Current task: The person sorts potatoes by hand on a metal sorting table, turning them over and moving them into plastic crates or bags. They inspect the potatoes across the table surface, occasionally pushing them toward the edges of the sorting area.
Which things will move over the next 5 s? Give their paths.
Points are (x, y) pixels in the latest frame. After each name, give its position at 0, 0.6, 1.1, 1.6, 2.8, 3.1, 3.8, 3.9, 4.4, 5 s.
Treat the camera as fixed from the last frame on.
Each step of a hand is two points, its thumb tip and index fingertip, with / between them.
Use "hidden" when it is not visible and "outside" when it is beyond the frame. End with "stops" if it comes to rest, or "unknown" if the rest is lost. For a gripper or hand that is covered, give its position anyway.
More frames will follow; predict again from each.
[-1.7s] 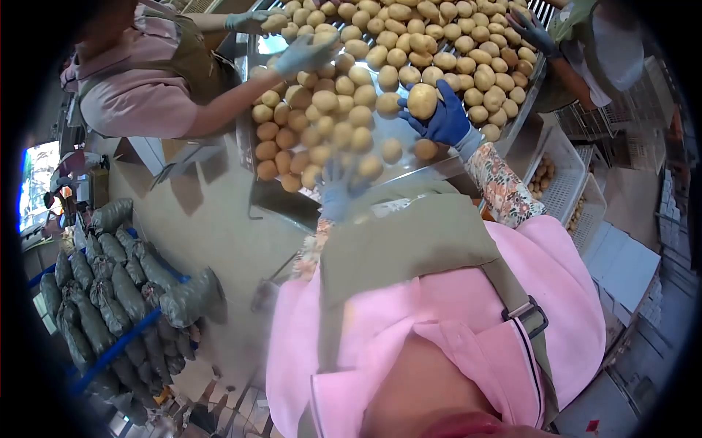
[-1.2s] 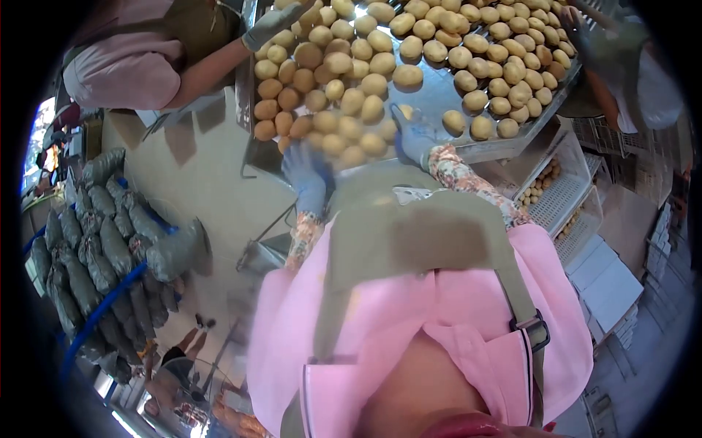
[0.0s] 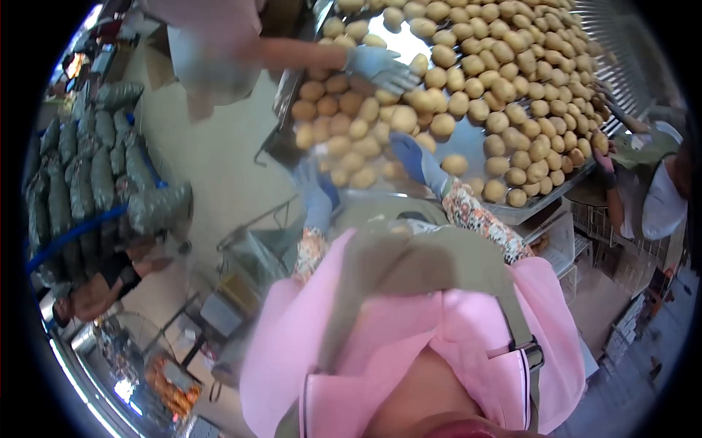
round yellow potato: (442, 126) (442, 126) (442, 126) (442, 126) (372, 158) (350, 169) (350, 169) (350, 169) hidden hidden
oval yellow potato: hidden hidden hidden hidden (318, 152) (318, 152) (318, 152) (318, 152) (326, 136) hidden
left hand: (329, 175)/(315, 157) (377, 178)/(354, 156) (383, 182)/(355, 158) (343, 182)/(343, 158) (334, 122)/(326, 108) (353, 139)/(342, 121) (349, 146)/(330, 121) (332, 162)/(315, 140) (336, 95)/(316, 76) (349, 162)/(343, 141)
right hand: (396, 146)/(392, 138) (467, 180)/(467, 177) (463, 184)/(463, 176) (463, 184)/(465, 167) (374, 183)/(366, 173) (425, 129)/(423, 105) (358, 173)/(349, 159) (415, 150)/(416, 136) (361, 165)/(371, 155) (370, 182)/(375, 159)

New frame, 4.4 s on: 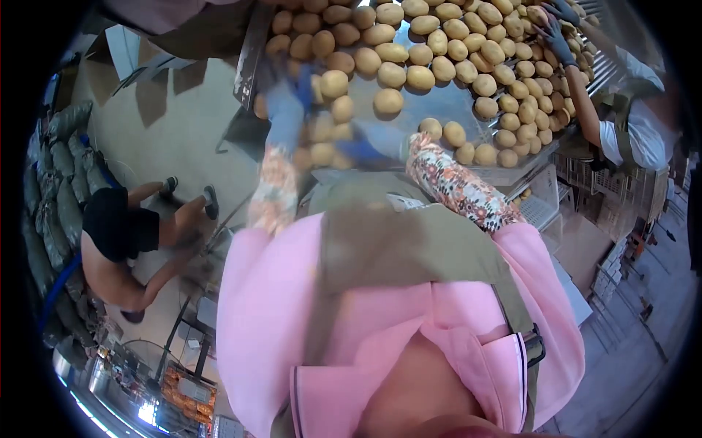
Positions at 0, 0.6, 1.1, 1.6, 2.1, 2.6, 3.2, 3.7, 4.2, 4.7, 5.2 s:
oval yellow potato: (430, 129) (430, 129) (434, 154) hidden hidden hidden hidden hidden hidden hidden hidden
oval yellow potato: hidden hidden hidden hidden hidden (427, 151) (414, 147) (380, 150) hidden hidden hidden
left hand: (310, 68)/(282, 50) (331, 140)/(322, 118) (276, 154)/(258, 143) (354, 59)/(337, 33) (350, 128)/(335, 104) (343, 140)/(328, 118) (305, 149)/(292, 141) (348, 146)/(330, 121) (292, 148)/(271, 134) (317, 123)/(297, 102) (278, 116)/(260, 100)
right hand: (346, 142)/(353, 128) (358, 159)/(359, 133) (441, 148)/(445, 136) (422, 19)/(421, 9) (393, 145)/(398, 121) (463, 163)/(472, 145) (412, 149)/(423, 130) (374, 164)/(380, 135) (419, 138)/(422, 131) (400, 157)/(399, 143) (351, 154)/(342, 143)

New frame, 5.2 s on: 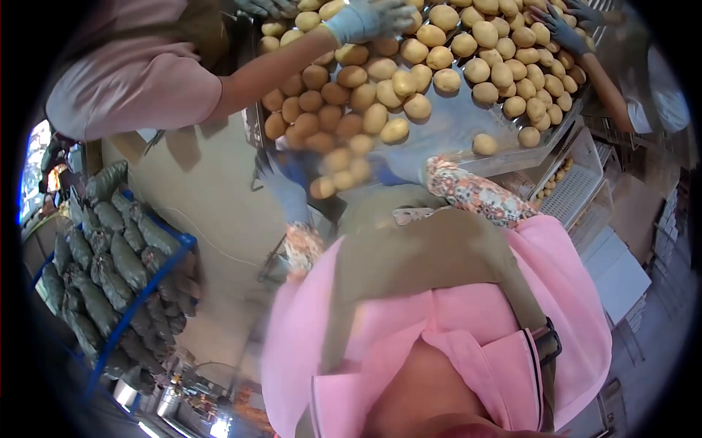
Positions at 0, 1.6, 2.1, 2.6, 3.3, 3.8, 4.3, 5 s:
left hand: (289, 153)/(269, 144) (325, 115)/(300, 101) (337, 180)/(304, 163) (349, 141)/(325, 122) (333, 134)/(310, 120) (350, 172)/(323, 156) (344, 137)/(319, 119) (335, 133)/(316, 116)
right hand: (369, 170)/(360, 160) (360, 167)/(355, 152) (445, 143)/(445, 118) (422, 127)/(415, 125) (399, 162)/(395, 151) (466, 148)/(467, 131) (356, 157)/(348, 142) (393, 172)/(388, 161)

